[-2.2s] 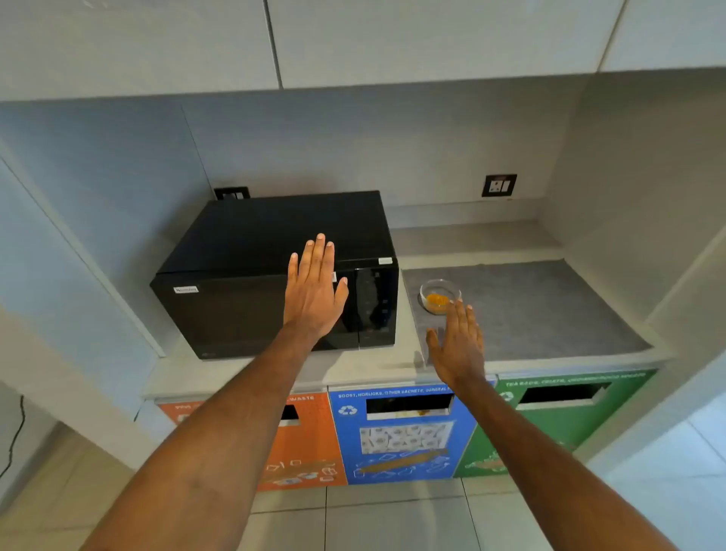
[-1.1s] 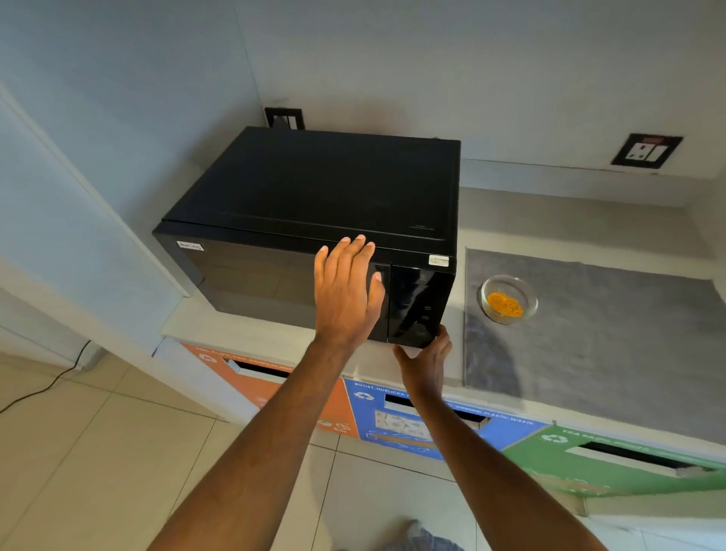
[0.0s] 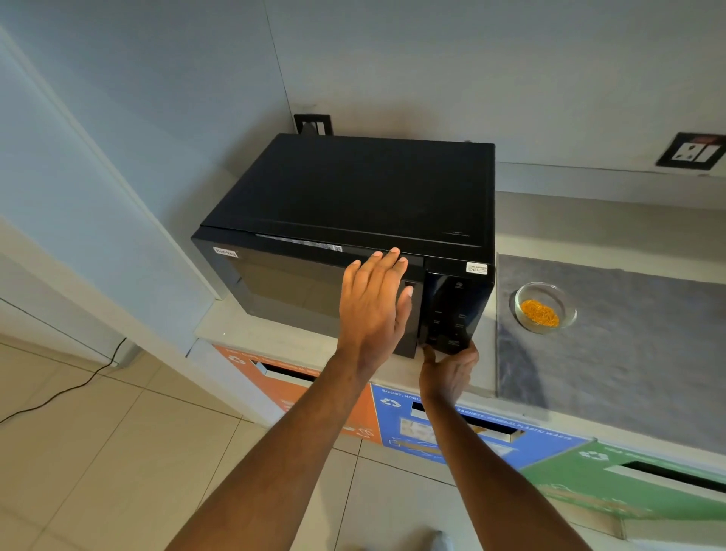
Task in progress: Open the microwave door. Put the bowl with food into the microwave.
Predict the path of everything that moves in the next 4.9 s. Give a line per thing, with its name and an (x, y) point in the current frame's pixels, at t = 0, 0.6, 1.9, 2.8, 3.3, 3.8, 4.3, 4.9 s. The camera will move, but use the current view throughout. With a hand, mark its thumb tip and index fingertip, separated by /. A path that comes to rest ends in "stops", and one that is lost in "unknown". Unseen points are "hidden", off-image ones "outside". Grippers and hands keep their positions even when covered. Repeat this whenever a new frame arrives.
black microwave door: (315, 294) (296, 318) (212, 356) (207, 338) stops
small glass bowl with orange food: (543, 308) (543, 308) (543, 308) (543, 308) (543, 308) (544, 307) (547, 321) (508, 386)
left hand: (403, 286)/(400, 261) (345, 297)/(347, 304) (208, 357)/(137, 327) (539, 370)/(523, 328) (539, 323)/(520, 317) (534, 312)/(531, 297) (525, 333)/(523, 315) (481, 388)/(477, 367)
right hand: (425, 350)/(463, 340) (459, 333)/(500, 309) (423, 306)/(447, 264) (558, 340)/(579, 312) (569, 332)/(571, 324) (561, 319)/(558, 312) (558, 337)/(558, 337) (528, 396)/(519, 398)

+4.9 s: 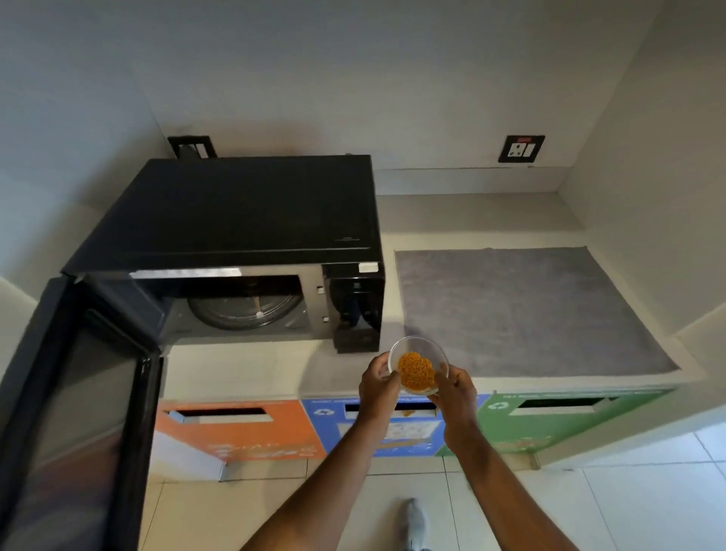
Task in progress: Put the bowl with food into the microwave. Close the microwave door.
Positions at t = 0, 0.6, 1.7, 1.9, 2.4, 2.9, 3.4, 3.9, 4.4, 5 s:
black microwave door: (79, 420) (79, 420) (79, 420) (79, 420) (79, 420) (79, 420) (79, 420) (108, 410) (213, 359) (236, 315)
small glass bowl with orange food: (417, 366) (284, 384) (241, 289) (241, 286) (241, 283) (233, 286) (233, 286) (233, 286) (233, 286) hidden
left hand: (396, 374)/(390, 356) (264, 394)/(259, 378) (228, 290)/(221, 283) (230, 289)/(227, 278) (227, 287)/(225, 283) (225, 331)/(218, 322) (150, 390)/(119, 363) (102, 436)/(20, 425) (215, 380)/(158, 347) (285, 313)/(234, 274)
right hand: (434, 370)/(427, 374) (301, 384)/(300, 381) (252, 292)/(252, 290) (253, 288)/(253, 289) (257, 277)/(259, 282) (266, 320)/(275, 308) (278, 326)/(288, 300) (327, 300)/(349, 266) (330, 301)/(350, 268) (311, 311)/(345, 264)

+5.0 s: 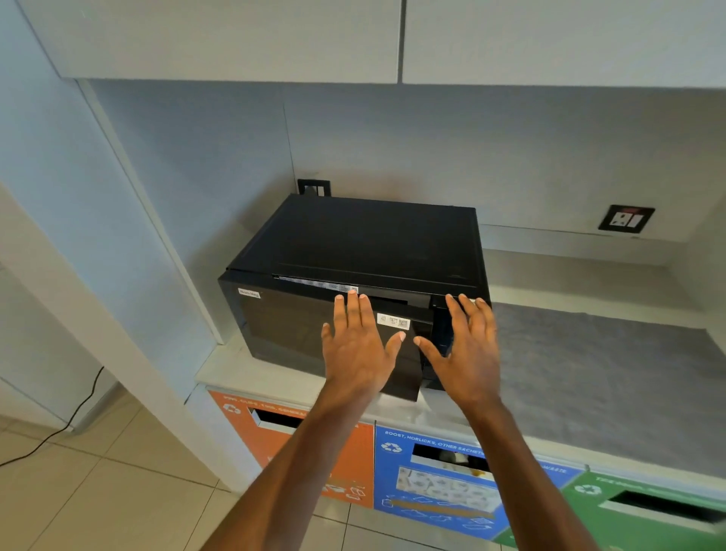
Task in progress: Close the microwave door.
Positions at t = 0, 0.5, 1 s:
left hand: (401, 330)/(361, 290) (411, 326)/(399, 284) (408, 321)/(398, 280)

